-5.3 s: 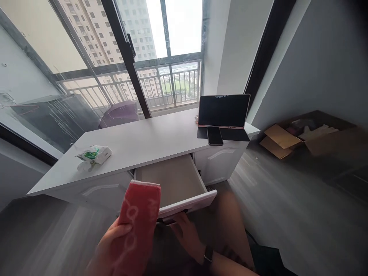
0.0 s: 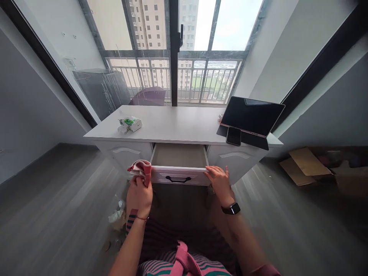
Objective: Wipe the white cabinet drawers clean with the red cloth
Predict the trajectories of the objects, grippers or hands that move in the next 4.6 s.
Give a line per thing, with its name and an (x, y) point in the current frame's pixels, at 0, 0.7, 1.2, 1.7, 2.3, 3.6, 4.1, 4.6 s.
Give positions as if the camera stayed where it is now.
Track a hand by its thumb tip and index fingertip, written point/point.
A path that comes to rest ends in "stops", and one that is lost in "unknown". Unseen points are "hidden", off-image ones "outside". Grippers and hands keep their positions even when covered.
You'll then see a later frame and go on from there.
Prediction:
red cloth: hidden (192, 169) (182, 176) (173, 183) (154, 174) (158, 177) (136, 181) (145, 197)
white drawer with black handle: (179, 176) (175, 171) (179, 171) (177, 172) (178, 172) (178, 171) (178, 172) (179, 160)
right hand: (206, 171)/(205, 168) (212, 167)/(206, 164) (209, 165)/(205, 166) (209, 165)/(206, 166) (208, 165)/(206, 166) (209, 165)/(206, 166) (184, 180)/(183, 175) (177, 165)/(176, 165)

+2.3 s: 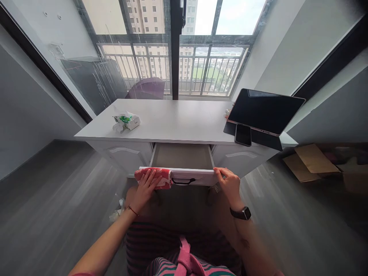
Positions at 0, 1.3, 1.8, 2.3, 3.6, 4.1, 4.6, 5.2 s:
red cloth: (155, 178) (160, 180) (135, 186) (145, 203) hidden (152, 220) (155, 217) (149, 219)
white drawer with black handle: (182, 177) (182, 176) (181, 176) (182, 161) (182, 153) stops
left hand: (151, 184)/(162, 177) (153, 186)/(165, 179) (139, 194)/(133, 184) (143, 199)/(140, 197) unknown
right hand: (216, 169)/(213, 169) (216, 169)/(213, 169) (189, 185)/(187, 179) (180, 167)/(179, 166) (189, 205)/(185, 201) (188, 214)/(183, 215) stops

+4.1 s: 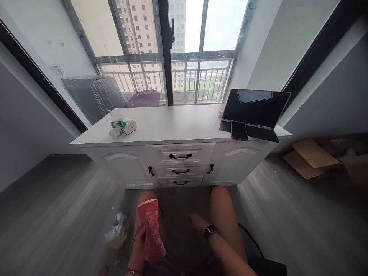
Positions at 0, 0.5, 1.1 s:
left hand: (151, 224)/(149, 226) (154, 220)/(153, 220) (148, 221)/(146, 218)

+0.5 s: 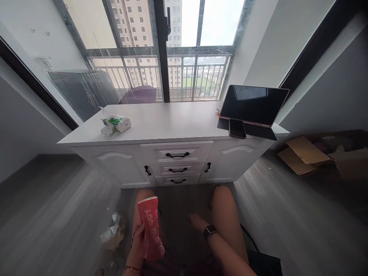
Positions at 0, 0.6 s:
left hand: (150, 222)/(149, 222) (144, 223)/(142, 220)

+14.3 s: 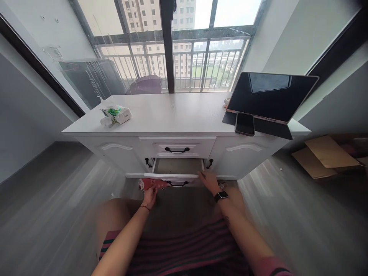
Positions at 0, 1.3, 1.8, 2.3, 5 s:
white drawer with black handle: (177, 182) (178, 179) (178, 179) (177, 181) (177, 173)
right hand: (198, 171)/(200, 176) (198, 170)/(200, 177) (198, 170)/(200, 176) (197, 170)/(200, 177) (177, 178)/(171, 177)

